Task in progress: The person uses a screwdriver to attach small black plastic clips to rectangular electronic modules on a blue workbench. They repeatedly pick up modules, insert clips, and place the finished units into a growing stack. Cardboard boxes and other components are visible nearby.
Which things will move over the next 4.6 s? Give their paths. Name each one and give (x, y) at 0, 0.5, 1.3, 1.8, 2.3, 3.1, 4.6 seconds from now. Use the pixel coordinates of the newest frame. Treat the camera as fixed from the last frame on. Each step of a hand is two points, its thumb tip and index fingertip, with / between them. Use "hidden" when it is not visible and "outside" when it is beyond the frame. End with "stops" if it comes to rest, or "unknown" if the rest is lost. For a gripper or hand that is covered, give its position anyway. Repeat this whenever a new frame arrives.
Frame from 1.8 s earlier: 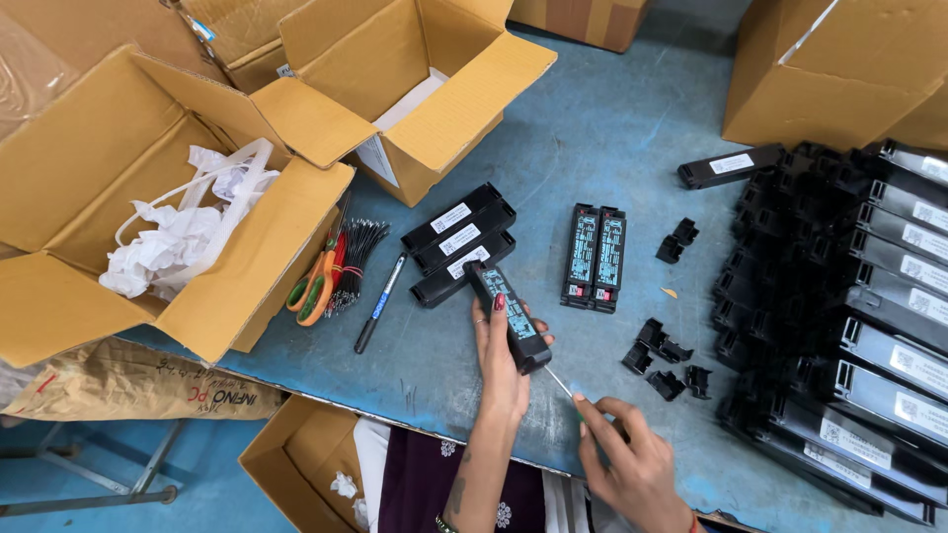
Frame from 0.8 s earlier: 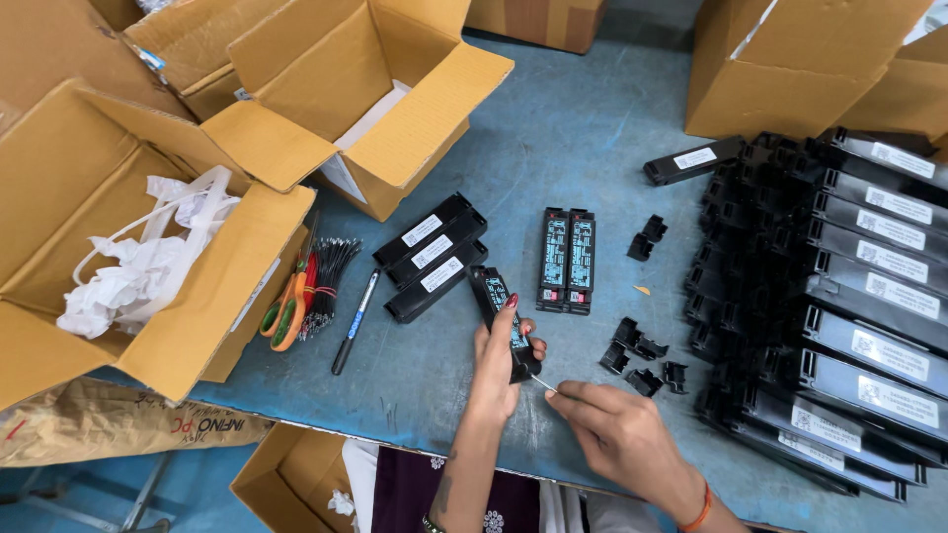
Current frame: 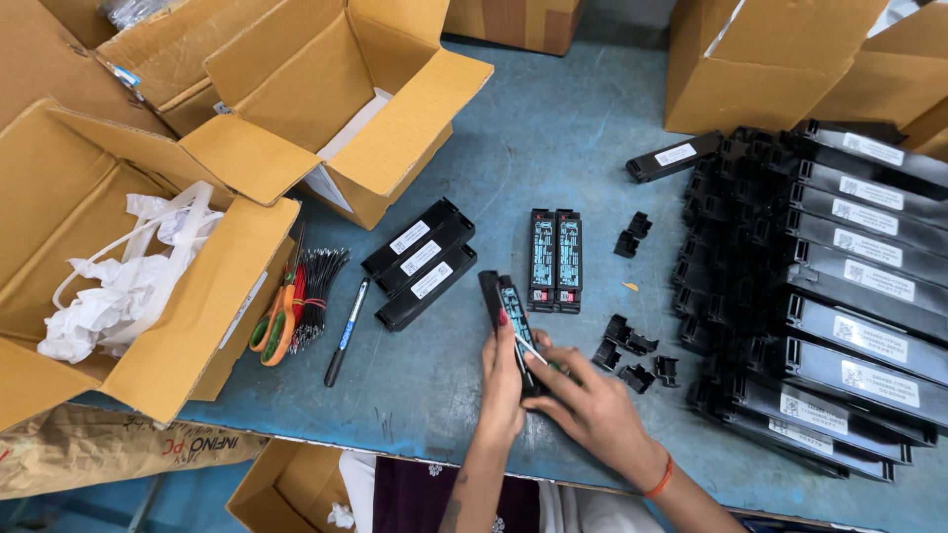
green-handled screwdriver: (545, 361) (587, 343) (614, 354) (593, 370) (595, 250) (563, 297) (597, 390)
black electronic module: (510, 329) (499, 334) (498, 328) (502, 327) (495, 322) stops
black electronic module: (542, 259) (542, 259) (542, 259) (542, 259) (542, 259) (519, 324) (521, 324)
black electronic module: (569, 261) (569, 261) (569, 261) (569, 261) (569, 265) (546, 318) (549, 323)
small black plastic clip: (530, 385) (575, 367) hidden hidden hidden hidden hidden
left hand: (500, 315)/(528, 328) (485, 325)/(515, 320) (491, 311)/(491, 286) (496, 310)/(478, 277) (506, 313)/(474, 279) (504, 328)/(485, 280) (564, 322)/(558, 303)
right hand: (528, 407)/(530, 356) (587, 373)/(584, 353) (608, 361)/(605, 331) (588, 377)/(583, 351) (542, 266)/(586, 251) (544, 321)/(557, 287) (607, 406)/(592, 386)

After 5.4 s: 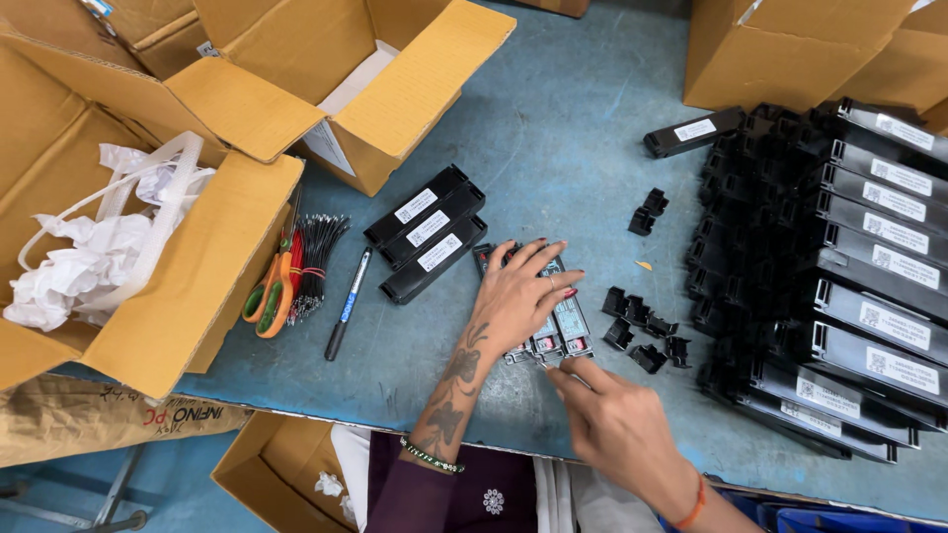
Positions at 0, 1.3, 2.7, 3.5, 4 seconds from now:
green-handled screwdriver: (563, 379) (655, 350) (630, 345) (626, 368) (533, 408)
black electronic module: (502, 302) (508, 298) (534, 194) stops
black electronic module: (535, 303) (534, 299) (559, 207) stops
black electronic module: (564, 303) (561, 298) (584, 215) stops
black electronic module: (434, 259) (434, 259) (447, 244) (513, 313) (449, 335)
black electronic module: (432, 225) (432, 225) (443, 213) (438, 254) (438, 254)
black electronic module: (415, 206) (415, 206) (420, 198) (411, 246) (411, 246)
left hand: (566, 292)/(580, 275) (522, 270)/(524, 244) (456, 266)/(419, 187) (522, 338)/(492, 295) (425, 319)/(442, 298)
right hand: (572, 401)/(554, 377) (647, 351)/(646, 328) (627, 354)/(629, 334) (620, 373)/(622, 346) (542, 429)/(528, 403)

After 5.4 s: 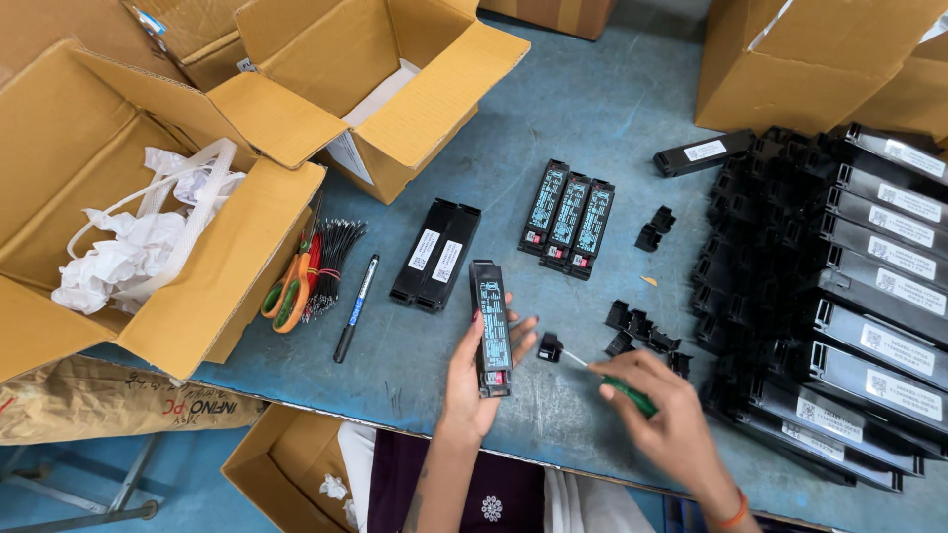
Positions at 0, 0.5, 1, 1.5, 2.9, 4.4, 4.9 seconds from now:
green-handled screwdriver: (616, 385) (544, 413) (540, 413) (596, 375) (537, 410) (599, 338) (546, 361)
black electronic module: (492, 329) (490, 331) (494, 331) (522, 360) (459, 338) (482, 329) (490, 338)
small black plastic clip: (484, 271) (477, 272) (482, 273) (548, 308) (499, 377) hidden hidden
left hand: (477, 316)/(506, 299) (479, 326)/(500, 298) (486, 330)/(507, 320) (519, 357)/(523, 323) (429, 314)/(462, 313) (456, 292)/(504, 308) (465, 315)/(519, 289)
right hand: (603, 391)/(590, 366) (548, 431)/(534, 409) (547, 429)/(532, 411) (613, 406)/(565, 368) (539, 427)/(529, 401) (593, 345)/(591, 324) (538, 367)/(537, 343)

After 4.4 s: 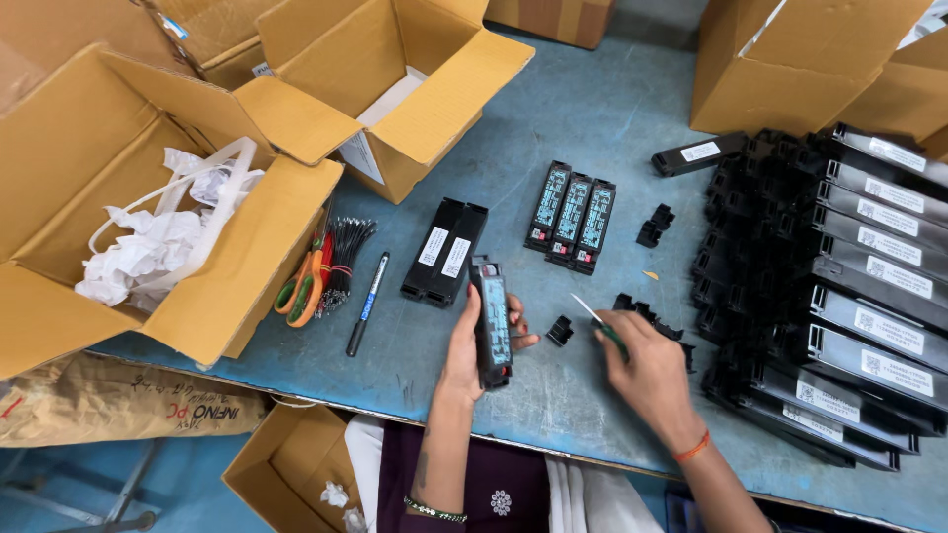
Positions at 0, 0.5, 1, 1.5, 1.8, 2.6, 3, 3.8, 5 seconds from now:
green-handled screwdriver: (606, 329) (555, 353) (593, 346) (595, 346) (598, 350) (586, 355) (581, 360) (587, 355) (547, 400)
black electronic module: (493, 323) (501, 331) (514, 326) (530, 277) (503, 150) (538, 189) (531, 191) (524, 196) (524, 196)
black electronic module: (458, 255) (458, 255) (458, 255) (458, 255) (458, 255) (458, 255) (458, 255) (460, 251) (461, 325)
left hand: (468, 287)/(514, 303) (478, 307)/(527, 284) (535, 325)/(517, 290) (527, 304)/(523, 253) (518, 210)/(526, 205) (600, 237)/(548, 170) (602, 232)/(569, 177) (480, 279)/(449, 239) (463, 307)/(471, 294)
right hand: (600, 336)/(598, 316) (548, 359)/(546, 335) (588, 350)/(587, 330) (590, 349)/(589, 326) (591, 352)/(591, 331) (581, 357)/(581, 335) (578, 364)/(576, 342) (580, 358)/(580, 336) (547, 419)/(529, 385)

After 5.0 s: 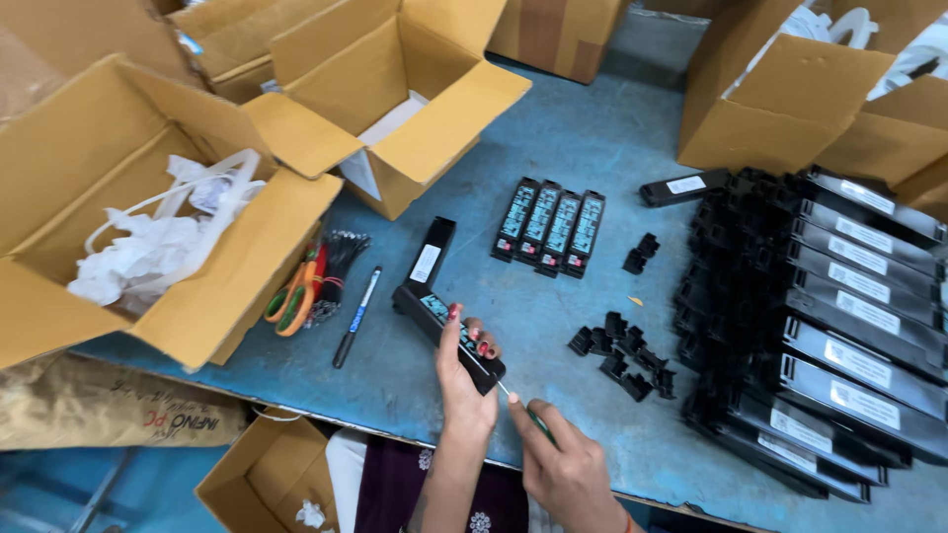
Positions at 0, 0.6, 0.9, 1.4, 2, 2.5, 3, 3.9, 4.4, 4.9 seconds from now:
green-handled screwdriver: (530, 415) (570, 403) (582, 387) (528, 372) (591, 350) (564, 368) (558, 382) (541, 400) (574, 388) (533, 389)
black electronic module: (450, 336) (512, 313) (489, 312) (510, 323) (495, 329) (525, 383) (474, 349) (475, 330) (493, 321) (482, 319)
small black plastic clip: (487, 376) (515, 369) (511, 356) (520, 377) (576, 356) hidden hidden (568, 360) stops
small black plastic clip: (406, 298) (505, 260) (461, 271) (496, 277) (486, 275) (494, 334) (502, 394) (511, 373) (521, 366) (539, 358)
left hand: (453, 319)/(461, 307) (533, 306)/(527, 318) (489, 288)/(498, 298) (517, 307)/(528, 322) (487, 307)/(514, 314) (491, 357)/(538, 359) (439, 320)/(477, 308) (455, 315)/(470, 295) (494, 301)/(504, 300) (467, 303)/(496, 287)
right hand: (530, 434)/(514, 399) (556, 411)/(539, 386) (570, 398)/(561, 367) (528, 392)/(530, 352) (581, 357)/(584, 335) (562, 388)/(553, 350) (548, 387)/(544, 359) (543, 419)/(531, 390) (562, 396)/(545, 373) (538, 407)/(524, 383)

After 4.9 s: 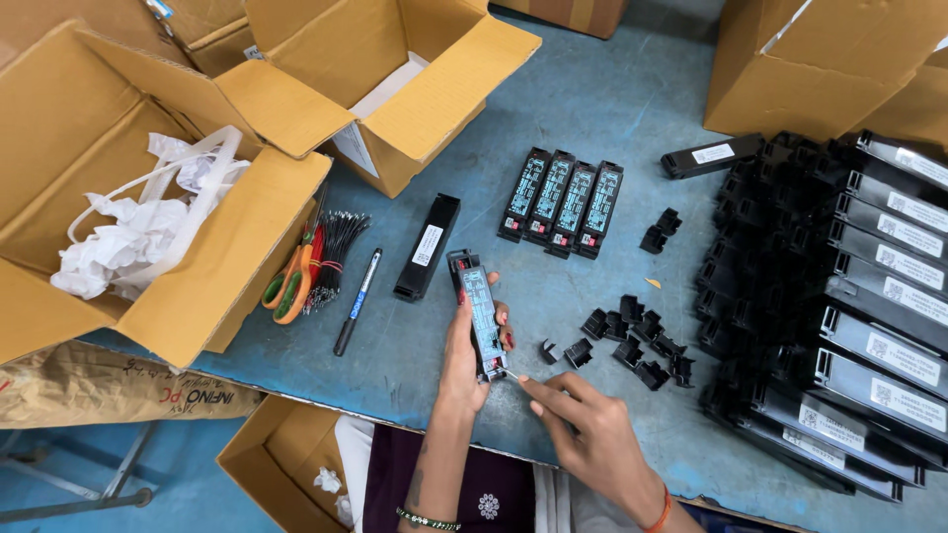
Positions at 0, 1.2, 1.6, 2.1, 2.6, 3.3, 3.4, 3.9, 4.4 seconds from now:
green-handled screwdriver: (533, 388) (560, 381) (551, 378) (548, 381) (563, 382) (505, 401) (506, 400) (508, 387) (542, 390)
black electronic module: (478, 314) (470, 229) (475, 190) hidden hidden hidden hidden hidden hidden
black electronic module: (427, 246) (427, 246) (427, 246) (427, 246) (411, 275) (413, 330) (415, 329) (428, 318) (469, 305)
small black plastic clip: hidden hidden hidden hidden (437, 325) (456, 364) (457, 363) (475, 356) (484, 358)
left hand: (463, 295)/(495, 276) (478, 228)/(456, 187) (502, 164)/(487, 145) (477, 182)/(468, 147) (406, 269)/(415, 248) (392, 319)/(410, 296) (393, 317)/(410, 295) (437, 302)/(433, 286) (487, 301)/(484, 290)
right hand: (539, 407)/(523, 382) (561, 399)/(549, 373) (554, 399)/(545, 376) (552, 398)/(544, 377) (563, 400)/(557, 375) (504, 418)/(491, 393) (504, 417)/(493, 392) (507, 406)/(493, 378) (527, 397)/(512, 379)

